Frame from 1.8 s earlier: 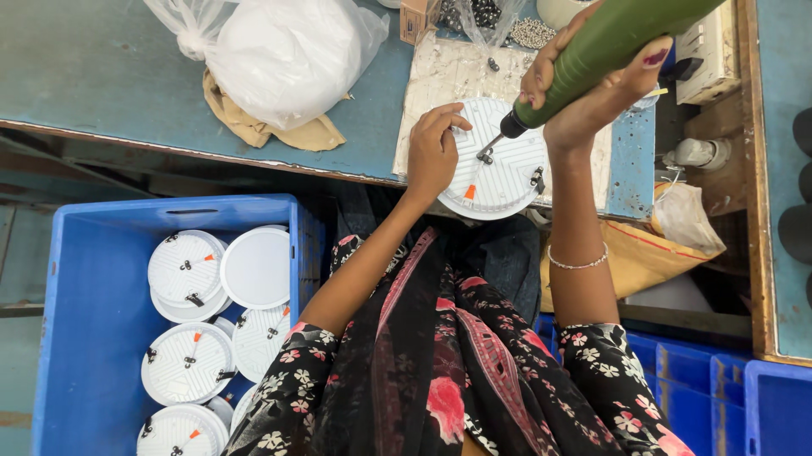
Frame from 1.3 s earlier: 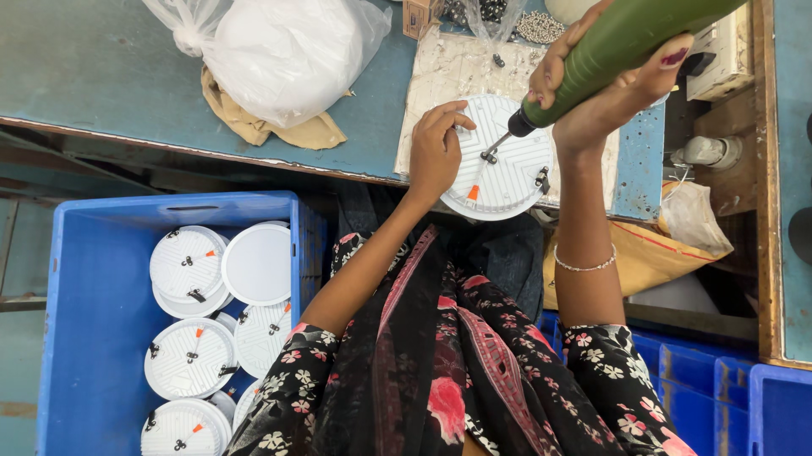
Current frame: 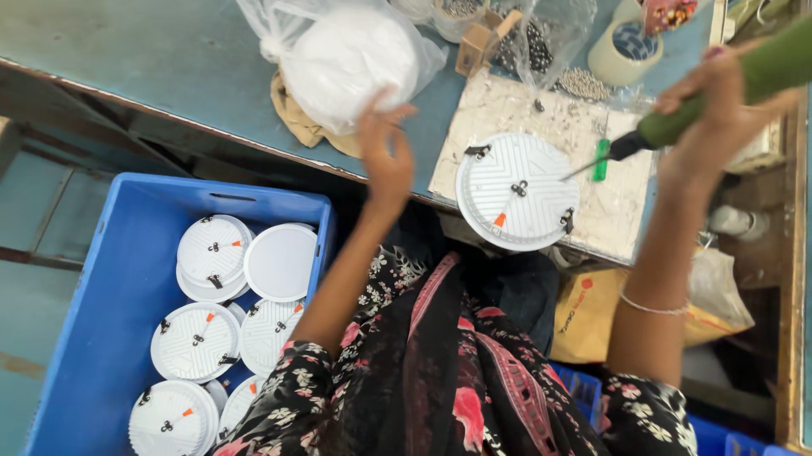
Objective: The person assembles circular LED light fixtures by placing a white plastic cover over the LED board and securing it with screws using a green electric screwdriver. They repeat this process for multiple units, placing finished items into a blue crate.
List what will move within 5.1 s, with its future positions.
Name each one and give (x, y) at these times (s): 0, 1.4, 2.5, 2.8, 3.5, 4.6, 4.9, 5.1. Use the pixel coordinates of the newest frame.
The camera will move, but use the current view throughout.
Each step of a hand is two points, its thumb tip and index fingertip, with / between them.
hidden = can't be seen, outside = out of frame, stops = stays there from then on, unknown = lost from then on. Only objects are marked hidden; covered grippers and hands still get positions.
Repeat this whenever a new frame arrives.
green electric screwdriver: (717, 95) outside stops
round white LED light housing: (518, 190) (516, 183) (533, 180) (540, 187) (540, 187) (565, 196) (570, 198) (563, 204)
round white plastic cover: hidden (357, 62) (429, 139) (512, 211) (554, 224) (553, 269) (543, 258) (535, 250)
left hand: (398, 127)/(411, 110) (319, 112)/(324, 90) (367, 148)/(360, 134) (454, 195)/(440, 181) (495, 205)/(488, 196) (556, 166)/(535, 148) (531, 195)/(519, 185) (525, 207)/(510, 195)
right hand: (720, 54)/(724, 57) (544, 237)/(534, 232) (527, 239)/(523, 228) (559, 249)/(598, 211) (599, 254)/(616, 236) (604, 313)/(610, 299) (586, 298)/(590, 286) (575, 286)/(579, 274)

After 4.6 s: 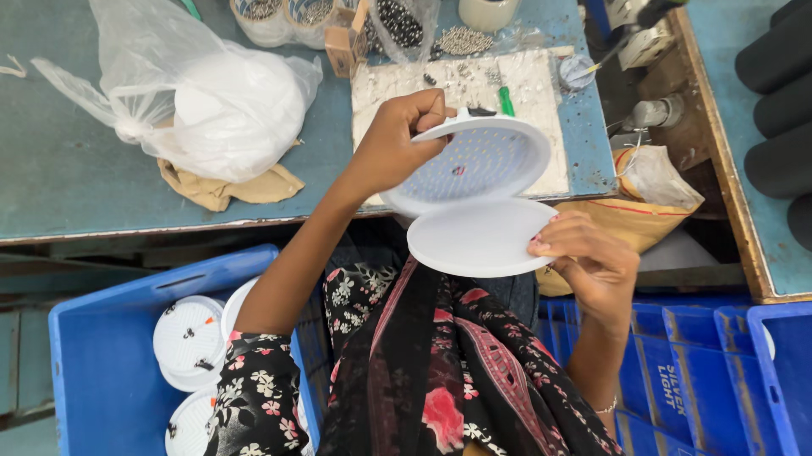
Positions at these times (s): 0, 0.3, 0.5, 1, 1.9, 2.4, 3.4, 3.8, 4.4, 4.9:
round white LED light housing: (469, 162) (474, 163) (469, 171) (467, 172) (458, 153) (436, 155) (459, 208) (455, 214) (442, 157) (440, 167)
round white plastic cover: (482, 237) (472, 229) (462, 225) (462, 208) (463, 169) (436, 155) (459, 228) (457, 232) (444, 170) (441, 168)
left hand: (445, 139)/(416, 131) (434, 175)/(415, 172) (433, 189)/(411, 185) (447, 196)/(447, 164) (451, 181)/(461, 135) (379, 137)/(377, 105) (470, 228)/(458, 169) (464, 230)/(458, 173) (420, 149)/(384, 106) (402, 146)/(376, 121)
right hand: (543, 259)/(542, 244) (525, 249)/(523, 238) (512, 242)/(508, 231) (505, 215)/(500, 201) (488, 164)/(501, 153) (483, 196)/(480, 172) (483, 198)/(477, 186) (483, 177)/(487, 192) (489, 185)/(499, 156) (491, 204)/(488, 187)

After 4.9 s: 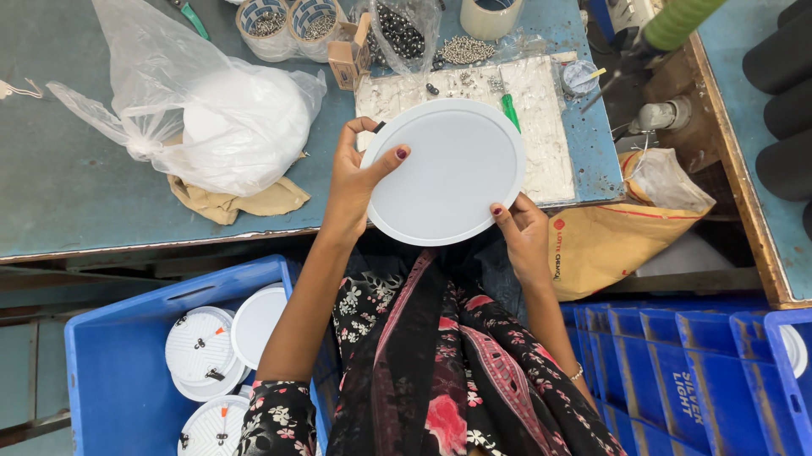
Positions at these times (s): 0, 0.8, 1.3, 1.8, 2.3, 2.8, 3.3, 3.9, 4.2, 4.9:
round white LED light housing: (443, 171) (465, 209) (451, 213) (452, 212) (451, 210) (464, 207) (461, 205) stops
round white plastic cover: (443, 172) (463, 230) (455, 237) (454, 232) (456, 237) (468, 231) (467, 234) (464, 232) stops
small metal screw: hidden hidden hidden hidden hidden hidden hidden hidden (504, 184) (480, 215)
left hand: (404, 152)/(378, 128) (462, 231)/(454, 179) (467, 232)/(456, 172) (463, 228)/(439, 179) (460, 231)/(457, 190) (462, 230)/(466, 196) (465, 228)/(475, 202) (464, 227)/(472, 202) (465, 225)/(470, 198) (482, 219)/(484, 183)
right hand: (494, 206)/(491, 189) (468, 232)/(482, 185) (473, 210)/(472, 195) (463, 186)/(472, 192) (465, 178)/(482, 198) (509, 112)/(494, 130) (490, 92)/(498, 93) (490, 88)/(495, 89) (509, 189)/(499, 182) (488, 223)/(489, 215)

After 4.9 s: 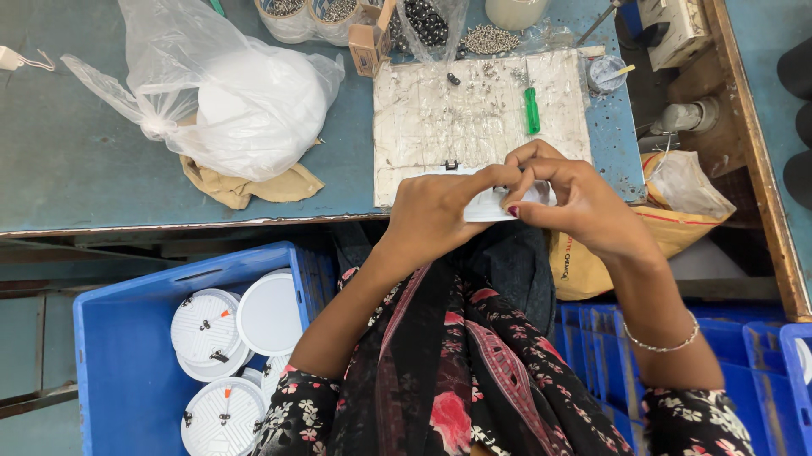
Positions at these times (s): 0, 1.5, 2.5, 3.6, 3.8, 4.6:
green electric screwdriver: (609, 13) (773, 34) (738, 209) (762, 208) (775, 184) outside
round white LED light housing: (485, 196) (498, 194) (493, 195) (494, 185) (489, 180) (463, 149)
round white plastic cover: (487, 219) (501, 213) (497, 211) (495, 203) (493, 197) (463, 149)
small metal screw: (506, 209) hidden (509, 203) (504, 194) (498, 190) hidden
left hand: (508, 213)/(514, 176) (513, 208)/(513, 175) (515, 206)/(516, 171) (513, 197)/(512, 162) (513, 194)/(507, 159) (404, 146)/(390, 111)
right hand: (514, 218)/(515, 209) outside outside outside/(779, 112) outside/(792, 91) (685, 70)/(746, 15)

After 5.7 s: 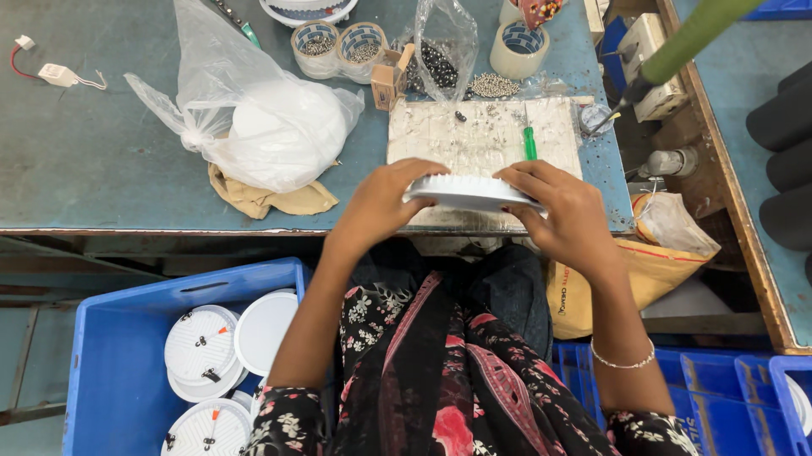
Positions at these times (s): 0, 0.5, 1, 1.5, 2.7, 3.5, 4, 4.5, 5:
green electric screwdriver: (691, 41) (691, 41) (691, 41) (691, 41) (691, 41) (691, 41) (691, 41) (691, 41) (666, 51)
round white LED light housing: (472, 190) (466, 186) (450, 228) (447, 236) (460, 219) (447, 221) (450, 221) (448, 225) (466, 219)
round white plastic cover: (472, 203) (465, 200) (455, 254) (453, 271) (465, 239) (451, 237) (453, 236) (452, 243) (469, 237)
small metal screw: hidden hidden hidden hidden (513, 147) (464, 227) (464, 227) (466, 235) (465, 234)
left hand: (438, 201)/(446, 167) (432, 201)/(435, 166) (471, 248)/(472, 187) (457, 262)/(465, 232) (462, 238)/(466, 206) (471, 233)/(466, 199) (470, 232)/(465, 197) (468, 237)/(469, 210) (465, 238)/(465, 207)
right hand: (506, 206)/(499, 174) (507, 204)/(505, 165) (475, 261)/(472, 218) (467, 216)/(478, 238) (524, 143)/(520, 137) (476, 230)/(466, 224) (474, 230)/(472, 227) (479, 233)/(484, 228) (773, 36)/(752, 17)

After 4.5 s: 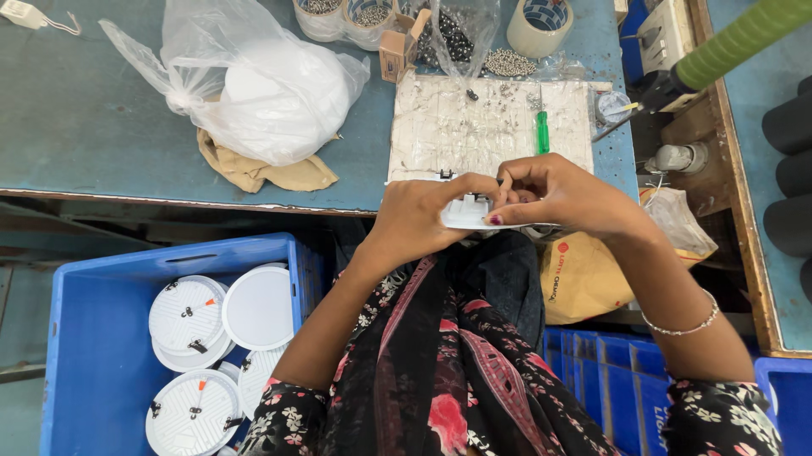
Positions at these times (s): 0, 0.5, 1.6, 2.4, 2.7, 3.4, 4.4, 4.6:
green electric screwdriver: (736, 44) (744, 27) (728, 217) (722, 218) (720, 218) (707, 219) stops
round white LED light housing: (467, 208) (487, 203) (483, 203) (482, 206) (480, 205) (480, 205) (477, 204) (474, 203)
round white plastic cover: (469, 227) (489, 221) (483, 227) stops
left hand: (487, 221)/(492, 192) (484, 222)/(487, 189) (485, 222)/(489, 200) (485, 223)/(489, 201) (484, 222)/(489, 201) (484, 221)/(492, 200) (492, 221)/(497, 197) (502, 224)/(512, 197)
right hand: (499, 218)/(505, 212) outside outside/(805, 226) outside/(800, 228) outside/(805, 227) (793, 229)/(782, 222) (730, 262)/(791, 219) (707, 276)/(785, 216)

